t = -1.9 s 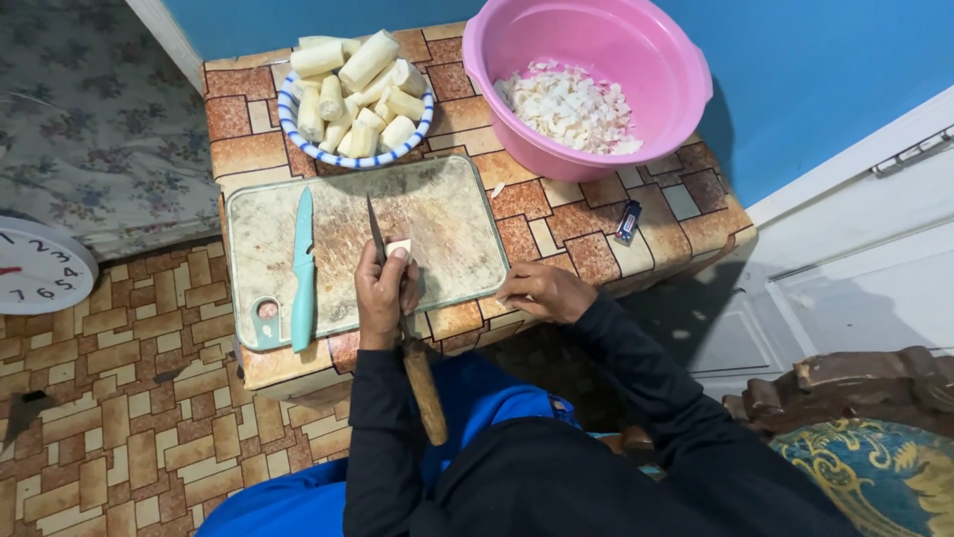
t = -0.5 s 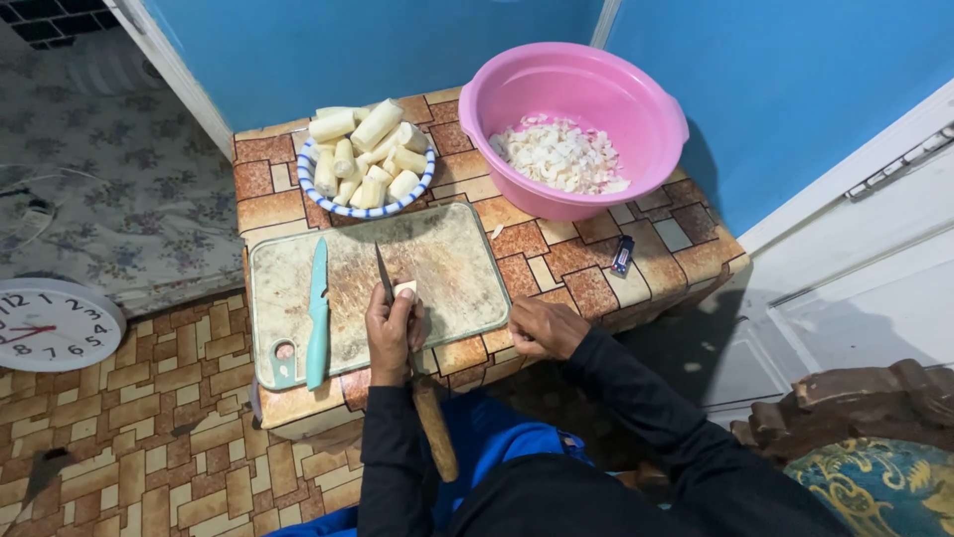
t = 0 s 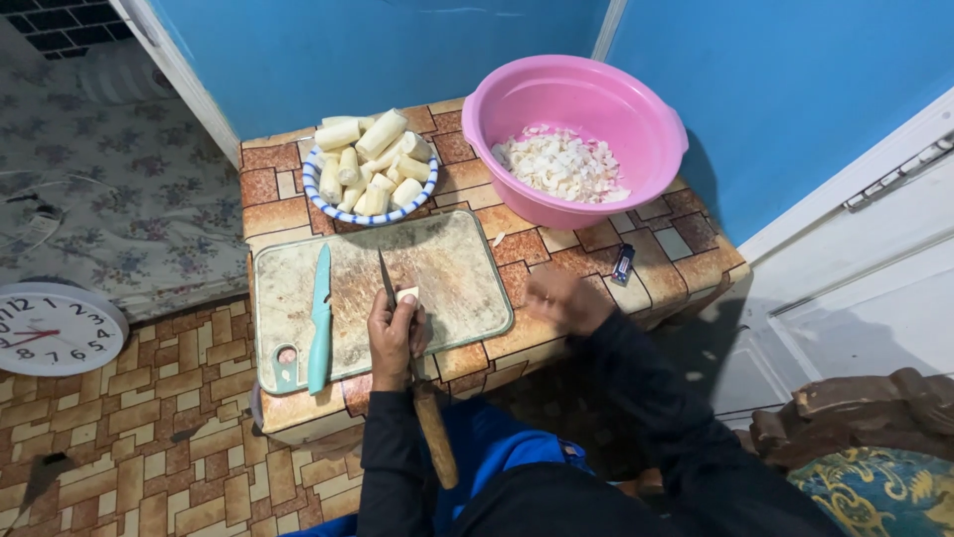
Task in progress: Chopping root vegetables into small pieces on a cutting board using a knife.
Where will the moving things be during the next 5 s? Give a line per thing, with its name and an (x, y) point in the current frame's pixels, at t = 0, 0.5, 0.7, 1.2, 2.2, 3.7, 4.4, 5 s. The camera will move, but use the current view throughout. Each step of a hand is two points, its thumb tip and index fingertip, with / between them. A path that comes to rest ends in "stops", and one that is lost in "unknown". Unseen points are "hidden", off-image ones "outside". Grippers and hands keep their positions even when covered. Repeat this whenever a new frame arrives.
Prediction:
long knife with wooden handle: (417, 374) (415, 374) (413, 374) (413, 371) (435, 359) stops
small peeled cassava chunk: (408, 297) (405, 295) (405, 293) (417, 279) (430, 260) (430, 263) (425, 257) (430, 263)
left hand: (410, 294)/(414, 292) (406, 292)/(411, 290) (404, 292)/(412, 288) (392, 286)/(403, 277) (449, 267)/(418, 251) (424, 259)/(411, 265) (417, 259)/(404, 254) (411, 256)/(412, 271)
right hand: (524, 301)/(531, 298) (578, 164)/(586, 148) (495, 228)/(489, 212) (411, 293)/(404, 266) (457, 237)/(435, 255) (428, 254)/(427, 253) (426, 255)/(425, 241) (425, 267)/(422, 255)

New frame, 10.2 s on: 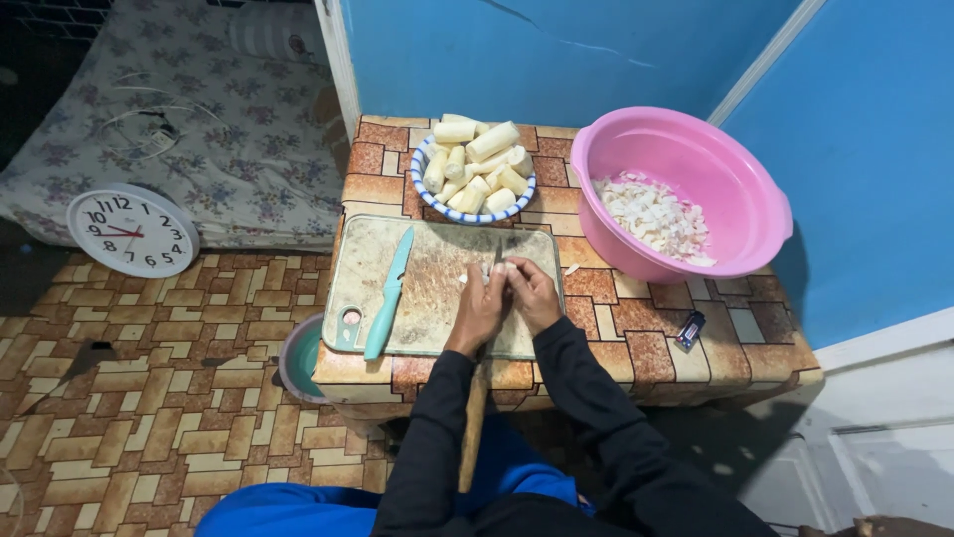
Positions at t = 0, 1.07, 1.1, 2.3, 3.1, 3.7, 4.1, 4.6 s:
left hand: (503, 266)/(496, 277) (508, 265)/(494, 277) (509, 265)/(494, 277) (487, 260)/(492, 280) stops
right hand: (512, 266)/(506, 258) (504, 272)/(508, 261) (504, 272)/(508, 261) (496, 280)/(497, 262) stops

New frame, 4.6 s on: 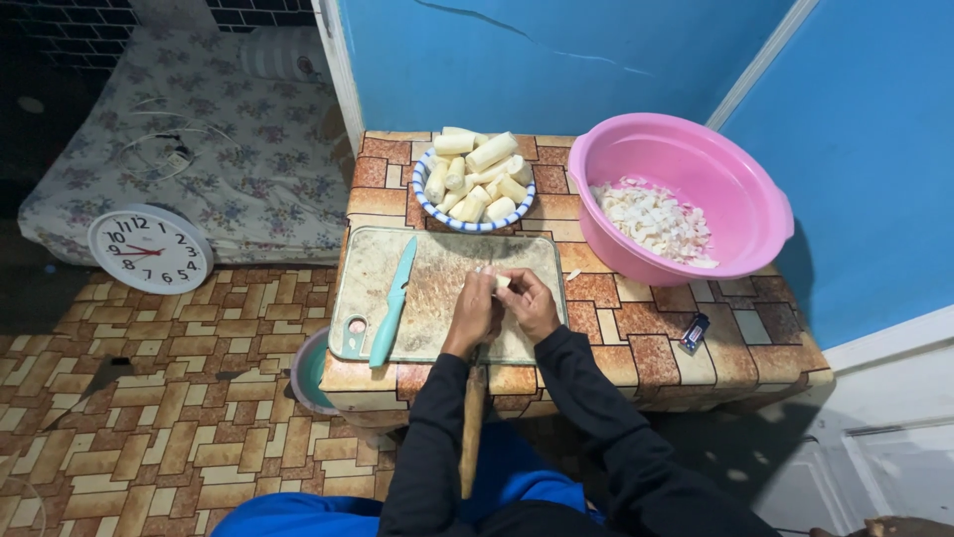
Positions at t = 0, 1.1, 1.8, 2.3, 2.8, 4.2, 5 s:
left hand: (489, 267)/(498, 290) (483, 271)/(497, 280) (499, 276)/(495, 269) (510, 281)/(494, 262) (513, 280)/(492, 262) (513, 276)/(504, 274) (491, 274)/(512, 273)
right hand: (498, 288)/(501, 273) (496, 286)/(495, 267) (504, 277)/(509, 257) (515, 268)/(513, 258) (510, 269)/(508, 262) (501, 283)/(501, 264) (501, 285)/(508, 264)

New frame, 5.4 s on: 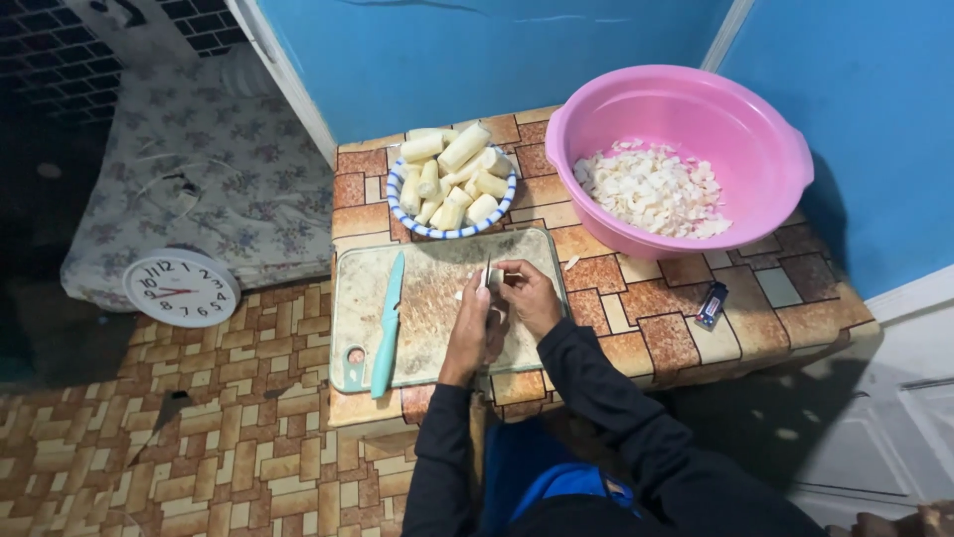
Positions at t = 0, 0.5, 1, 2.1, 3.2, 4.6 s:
long knife with wooden handle: (479, 376) (479, 379) (479, 378) (473, 376) (479, 387) (488, 334)
small peeled cassava chunk: (495, 279) (494, 281) (494, 279) (496, 272) (535, 249) (511, 251)
left hand: (478, 281)/(486, 265) (484, 279)/(488, 286) (478, 273)/(484, 292) (471, 280)/(490, 291) (520, 318)/(476, 286) (490, 264)/(511, 277)
right hand: (495, 288)/(497, 265) (493, 285)/(495, 266) (491, 284)/(491, 267) (488, 279)/(496, 264) (515, 247)/(513, 233) (506, 256)/(513, 239)

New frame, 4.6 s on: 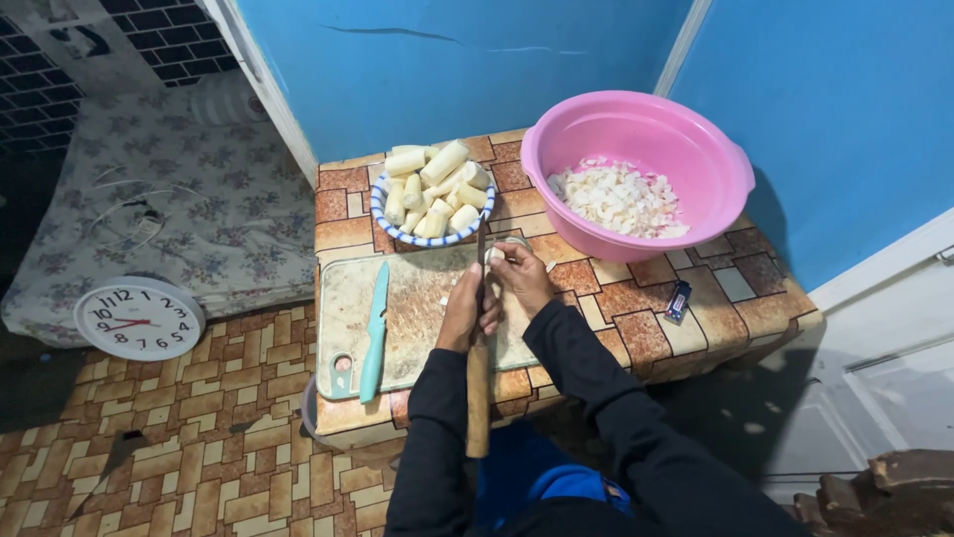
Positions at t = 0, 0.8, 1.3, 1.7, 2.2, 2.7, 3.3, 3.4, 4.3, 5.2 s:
long knife with wooden handle: (479, 334) (478, 342) (479, 345) (480, 345) (482, 343) (478, 341) (475, 342) (474, 342) (470, 347) (478, 355)
left hand: (478, 266)/(498, 279) (476, 264)/(492, 286) (475, 261)/(490, 286) (478, 261)/(492, 287) (480, 261)/(493, 288) (478, 261)/(496, 279) (476, 260)/(491, 287) (474, 261)/(490, 290) (465, 276)/(480, 278) (477, 262)/(481, 252)
right hand: (491, 262)/(496, 246) (487, 271)/(494, 258) (489, 274)/(492, 263) (490, 273)/(491, 263) (492, 274)/(493, 262) (488, 272)/(487, 265) (488, 272)/(490, 260) (486, 274)/(489, 262) (491, 261)/(495, 246) (499, 259)/(494, 247)

